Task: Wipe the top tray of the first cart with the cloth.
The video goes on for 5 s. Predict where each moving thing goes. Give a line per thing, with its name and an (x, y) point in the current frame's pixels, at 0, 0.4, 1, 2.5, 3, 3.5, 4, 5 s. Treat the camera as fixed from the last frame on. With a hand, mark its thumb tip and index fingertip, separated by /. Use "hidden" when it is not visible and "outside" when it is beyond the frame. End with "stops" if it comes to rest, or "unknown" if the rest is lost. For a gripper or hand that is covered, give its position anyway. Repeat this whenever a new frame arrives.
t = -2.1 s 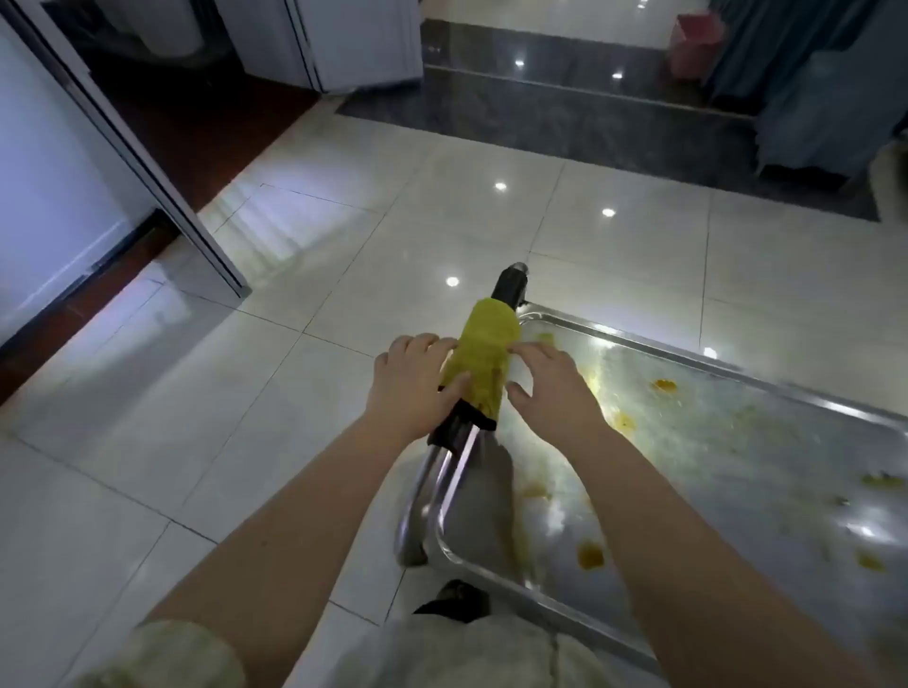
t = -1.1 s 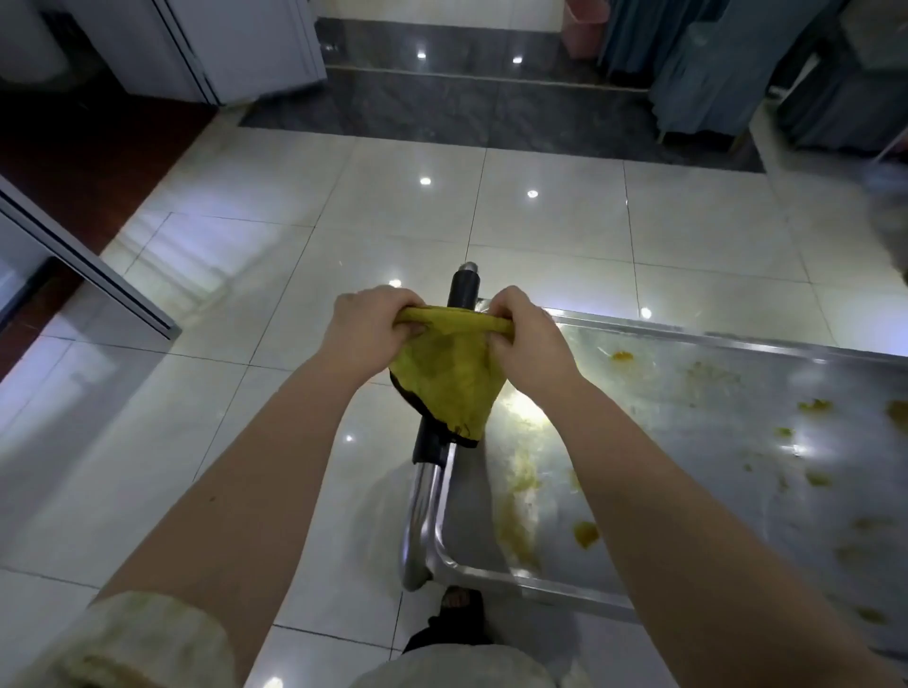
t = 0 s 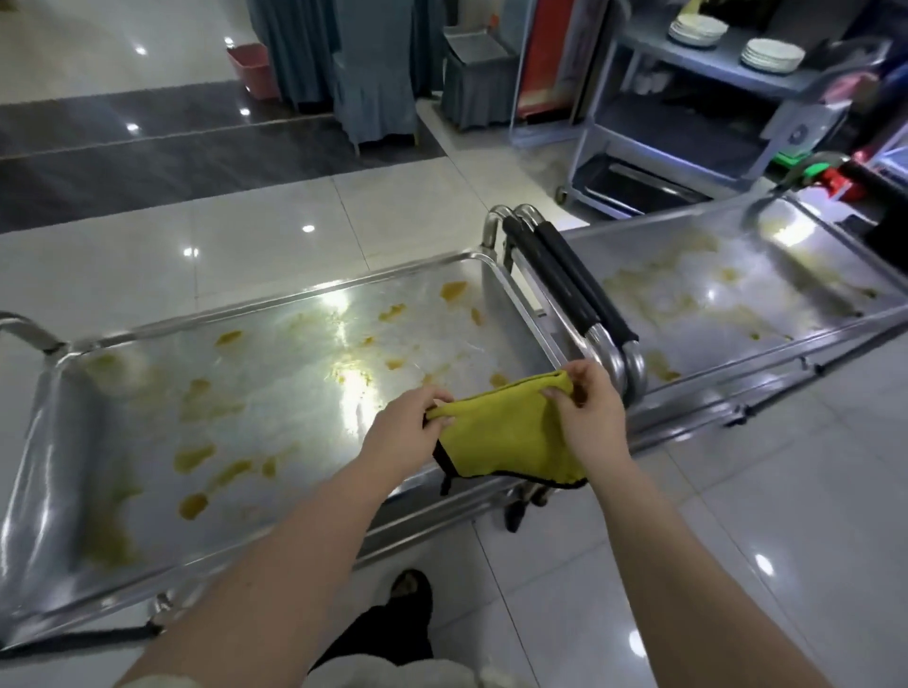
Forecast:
yellow cloth with black trim: (508, 433) (505, 395) (507, 383) (468, 345) (508, 311) (438, 317) (394, 316) (449, 284)
left hand: (450, 416)/(455, 405) (460, 376)/(464, 373) (400, 367)/(397, 341) (376, 373)/(372, 348) (358, 334)/(347, 314) (350, 334)/(346, 313) (351, 334)/(338, 315) (324, 339)/(312, 318)
right hand: (545, 385)/(559, 374) (537, 344)/(536, 334) (466, 380)/(499, 345) (425, 346)/(424, 320) (475, 305)/(480, 284) (401, 319)/(403, 296) (355, 328)/(350, 305) (415, 287)/(415, 269)

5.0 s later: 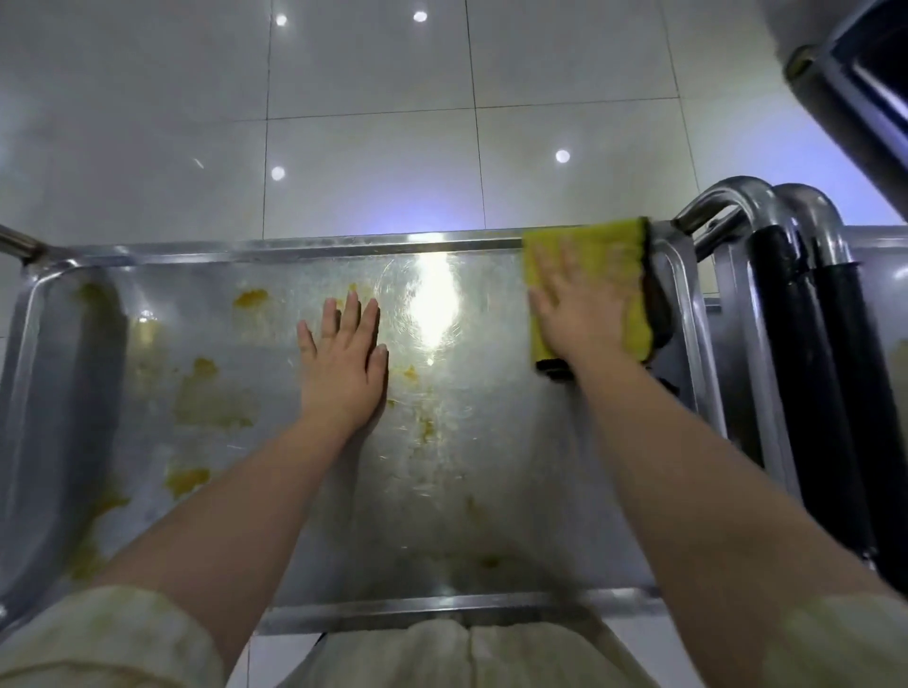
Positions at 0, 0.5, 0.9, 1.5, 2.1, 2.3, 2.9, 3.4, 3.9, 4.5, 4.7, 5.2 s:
yellow cloth with black trim: (593, 295) (450, 394) (666, 439) (470, 482) (492, 535) (449, 543) (447, 470) (474, 287) (519, 547) (564, 426) (581, 545) (625, 332)
left hand: (377, 343)/(368, 300) (350, 391)/(341, 347) (354, 397)/(349, 353) (357, 447)/(358, 401) (353, 454)/(353, 407) (344, 452)/(344, 404) (365, 368)/(362, 323) (363, 366)/(360, 323) (423, 398)/(426, 354) stops
right hand: (536, 284)/(546, 246) (381, 402)/(386, 352) (608, 407)/(636, 369) (415, 486)/(423, 435) (430, 561)/(428, 507) (401, 594)/(381, 539) (393, 499)/(402, 438) (417, 300)/(436, 253) (460, 583)/(473, 521) (509, 458)/(521, 399) (526, 581)/(529, 516) (563, 349)/(587, 299)

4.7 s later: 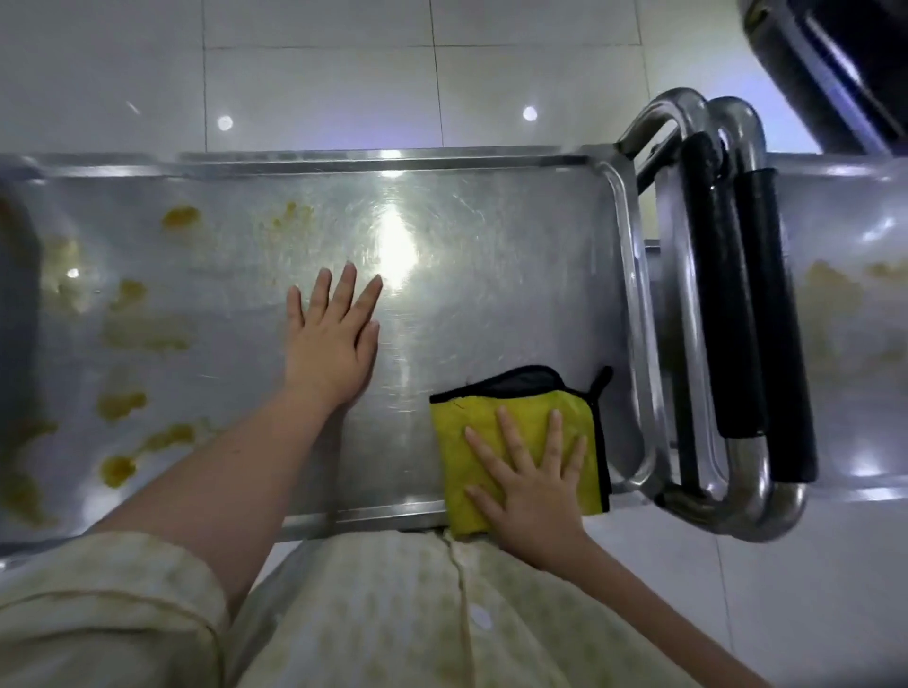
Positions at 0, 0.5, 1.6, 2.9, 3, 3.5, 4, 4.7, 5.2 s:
yellow cloth with black trim: (519, 451) (565, 251) (379, 468) (287, 438) (284, 418) (334, 324) (184, 241) (231, 243) (176, 314)
left hand: (371, 320)/(372, 279) (369, 321)/(371, 279) (195, 309)/(196, 265) (187, 304)/(183, 259) (180, 304)/(176, 259) (89, 301)/(77, 257) (79, 294)/(65, 249) (95, 290)/(79, 245) (90, 295)/(84, 247)
right hand: (467, 485)/(472, 429) (506, 268)/(530, 219) (314, 499)/(337, 442) (232, 436)/(283, 366) (236, 437)/(248, 359) (311, 319)/(332, 275) (137, 242)/(163, 189) (194, 239)/(216, 192) (123, 315)/(163, 265)

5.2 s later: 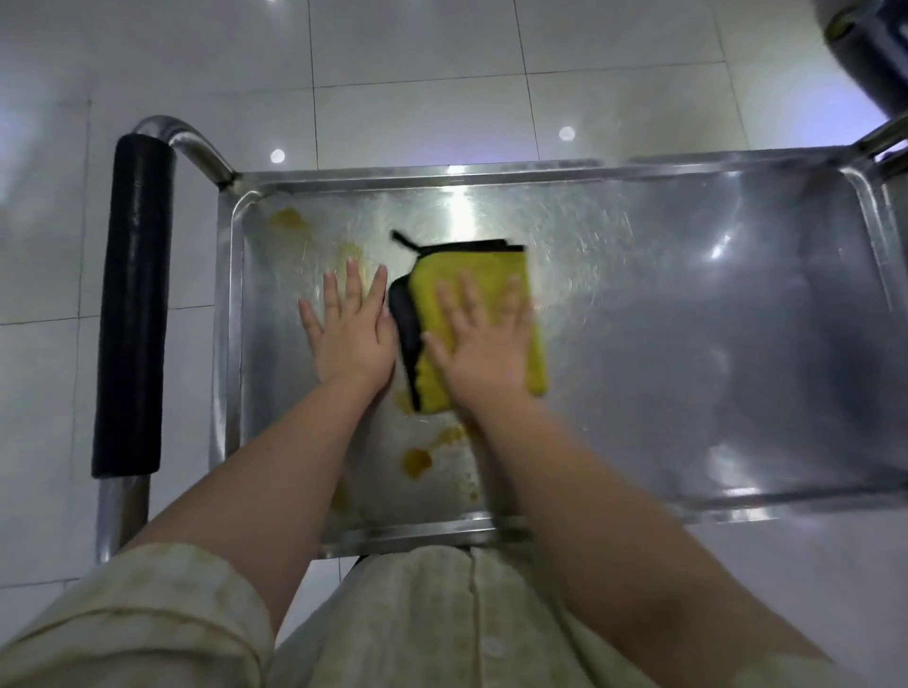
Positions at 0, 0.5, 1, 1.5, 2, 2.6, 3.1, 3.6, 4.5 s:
yellow cloth with black trim: (470, 326) (634, 336) (488, 381) (463, 433) (632, 427) (416, 477) (505, 492) (390, 455) (288, 496)
left hand: (379, 311)/(373, 266) (382, 313)/(376, 272) (320, 395)/(310, 352) (322, 395)/(311, 352) (336, 424)/(334, 373) (330, 439)/(332, 388) (332, 438)/(333, 392) (278, 464)/(271, 412) (368, 511)/(324, 447)
right hand: (431, 328)/(452, 280) (598, 330)/(634, 294) (454, 389)/(459, 337) (421, 441)/(437, 386) (595, 421)/(624, 382) (378, 490)/(393, 437) (462, 499)/(489, 451) (341, 460)/(361, 410) (407, 388)/(408, 341)

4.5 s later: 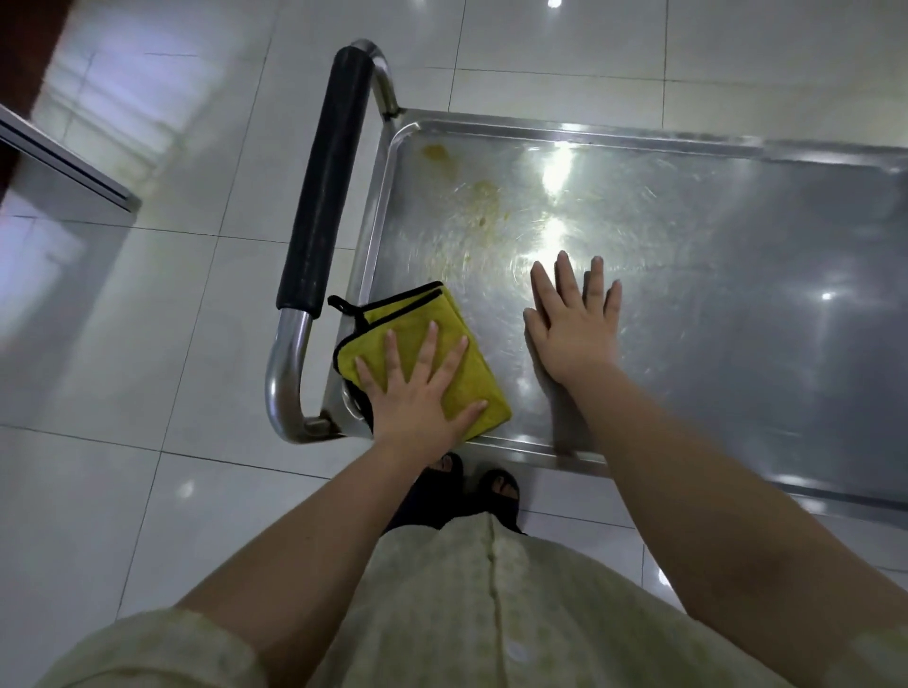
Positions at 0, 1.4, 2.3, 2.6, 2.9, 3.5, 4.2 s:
yellow cloth with black trim: (418, 366) (482, 244) (460, 124) (565, 143) (450, 125) (422, 281) (570, 341)
left hand: (483, 397)/(455, 334) (541, 281)/(529, 223) (517, 140)/(496, 97) (618, 174)/(619, 132) (498, 145)/(476, 103) (480, 303)/(452, 254) (635, 391)/(624, 325)
right hand: (532, 306)/(542, 265) (584, 218)/(593, 180) (592, 214)/(605, 177) (584, 211)/(636, 184) (575, 216)/(623, 179) (576, 261)/(606, 214) (631, 354)/(635, 313)

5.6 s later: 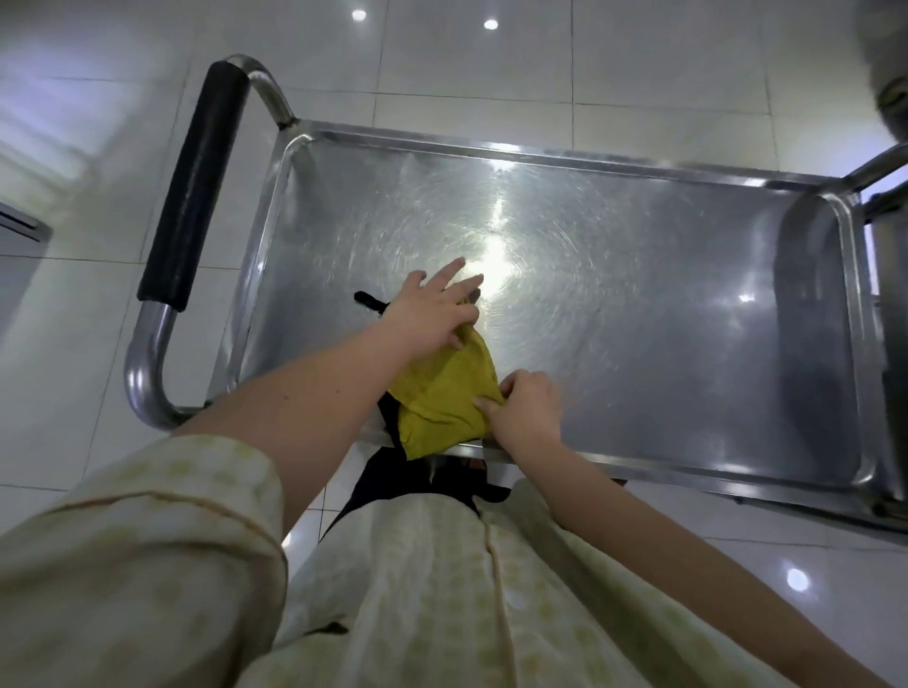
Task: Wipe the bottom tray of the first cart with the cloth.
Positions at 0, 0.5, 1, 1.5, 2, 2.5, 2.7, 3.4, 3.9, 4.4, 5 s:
yellow cloth with black trim: (443, 380) (452, 340) (486, 539) (590, 596) (647, 459) (679, 433) (653, 406) (608, 378) (690, 396) (562, 367) (671, 364)
left hand: (457, 332)/(468, 318) (392, 307)/(400, 281) (414, 483)/(418, 477) (531, 550)/(533, 540) (612, 456)/(606, 447) (543, 366)/(542, 338) (532, 361)/(535, 334) (525, 355)/(531, 331) (525, 355)/(529, 331) (521, 342)/(520, 329) (530, 331)/(534, 307)
right hand: (478, 393)/(500, 391) (523, 333)/(509, 313) (595, 536)/(587, 522) (661, 607)/(651, 586) (680, 429)/(688, 409) (648, 404)/(671, 385) (624, 380)/(641, 361) (575, 359)/(589, 336) (667, 372)/(690, 354) (530, 356)/(539, 329) (645, 339)/(661, 321)

